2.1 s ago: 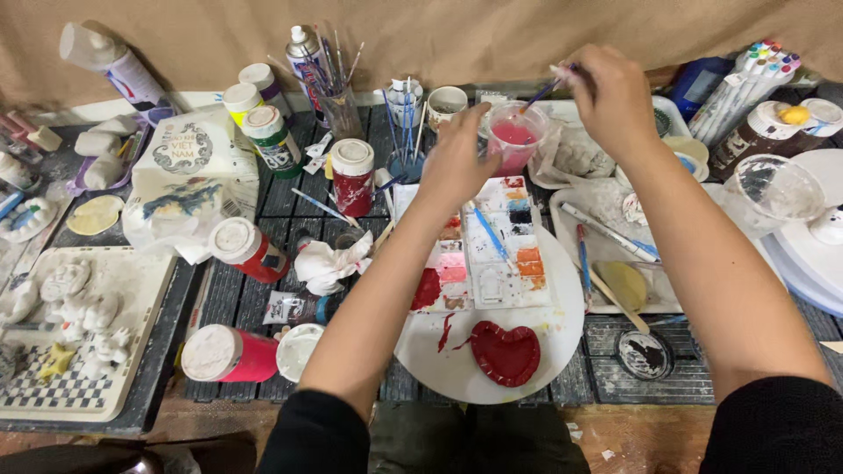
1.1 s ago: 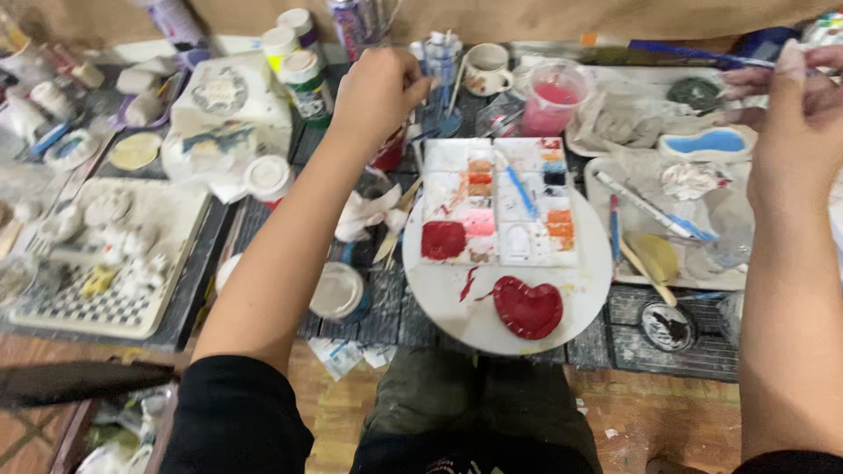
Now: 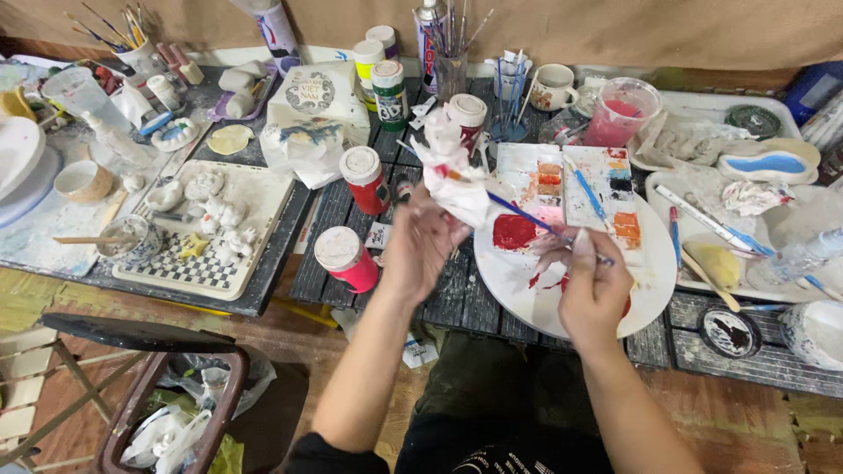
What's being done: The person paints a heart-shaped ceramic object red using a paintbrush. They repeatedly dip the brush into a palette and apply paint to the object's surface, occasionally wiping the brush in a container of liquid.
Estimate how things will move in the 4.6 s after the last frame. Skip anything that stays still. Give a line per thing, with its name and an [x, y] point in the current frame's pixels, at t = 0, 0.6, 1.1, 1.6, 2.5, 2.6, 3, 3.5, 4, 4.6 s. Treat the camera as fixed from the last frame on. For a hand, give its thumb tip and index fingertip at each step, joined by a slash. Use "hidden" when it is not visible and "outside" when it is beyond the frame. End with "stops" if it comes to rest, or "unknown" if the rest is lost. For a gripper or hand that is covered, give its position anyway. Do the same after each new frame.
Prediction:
blue-handled paintbrush: [527, 217] [519, 260] [544, 247] [729, 306] [652, 340] [672, 348] [669, 334] [657, 331] [701, 335] [660, 312]
crumpled white tissue: [450, 169] [425, 162] [491, 206] [421, 171] [413, 200] stops
left hand: [431, 204]/[443, 173] [424, 183]/[428, 174] [475, 229]/[495, 211] [420, 192]/[401, 159] [595, 342]/[573, 264] [597, 341]/[575, 266] [596, 340]/[574, 267] [596, 339]/[573, 266] [599, 338]/[575, 260] [604, 337]/[582, 266]
right hand: [583, 239]/[561, 229] [567, 297]/[557, 286] [601, 274]/[576, 265] [764, 329]/[777, 332] [668, 358]/[673, 351] [681, 350]/[692, 350] [681, 341]/[684, 336] [670, 345]/[676, 338] [705, 334]/[710, 336] [653, 319]/[668, 315]

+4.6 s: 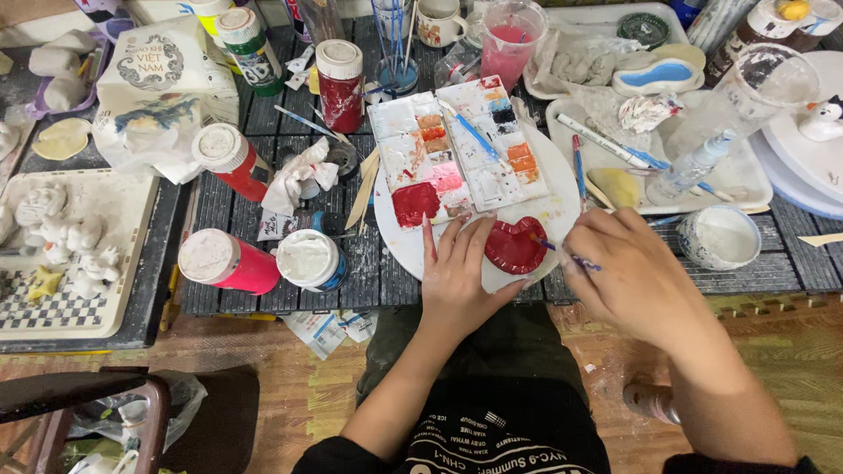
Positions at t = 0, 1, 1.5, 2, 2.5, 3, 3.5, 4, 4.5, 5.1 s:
blue-handled paintbrush: [566, 254] [542, 215] [503, 183] [452, 194] [441, 188] [444, 193] [464, 196] [625, 195] [568, 258] [540, 243]
right hand: [561, 263]/[575, 256] [537, 232]/[545, 213] [516, 183]/[522, 178] [460, 201]/[462, 195] [444, 197]/[451, 188] [452, 205]/[449, 195] [478, 204]/[474, 195] [647, 189]/[655, 187] [572, 273]/[572, 253] [544, 262]/[538, 241]

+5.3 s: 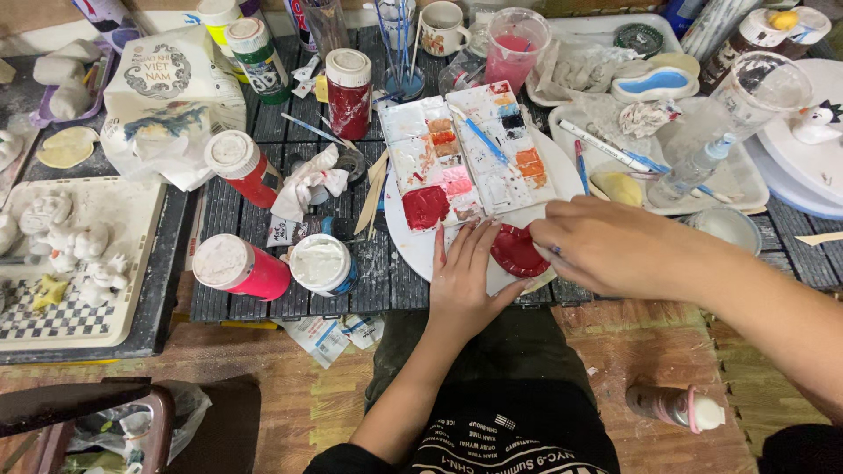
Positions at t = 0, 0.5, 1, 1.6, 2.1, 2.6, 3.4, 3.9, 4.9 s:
blue-handled paintbrush: [552, 249] [571, 240] [578, 261] [577, 282] [574, 281] [561, 270] [583, 237] [590, 219] [574, 275]
left hand: [525, 284]/[495, 225] [488, 255]/[490, 230] [479, 249]/[480, 240] [453, 214]/[463, 196] [457, 230]/[466, 202] stops
right hand: [555, 266]/[547, 243] [563, 253]/[566, 239] [589, 271]/[586, 257] [586, 298]/[583, 284] [573, 298]/[573, 282] [569, 287]/[573, 272] [587, 228]/[592, 235] [592, 214]/[600, 211] [578, 286]/[582, 274]

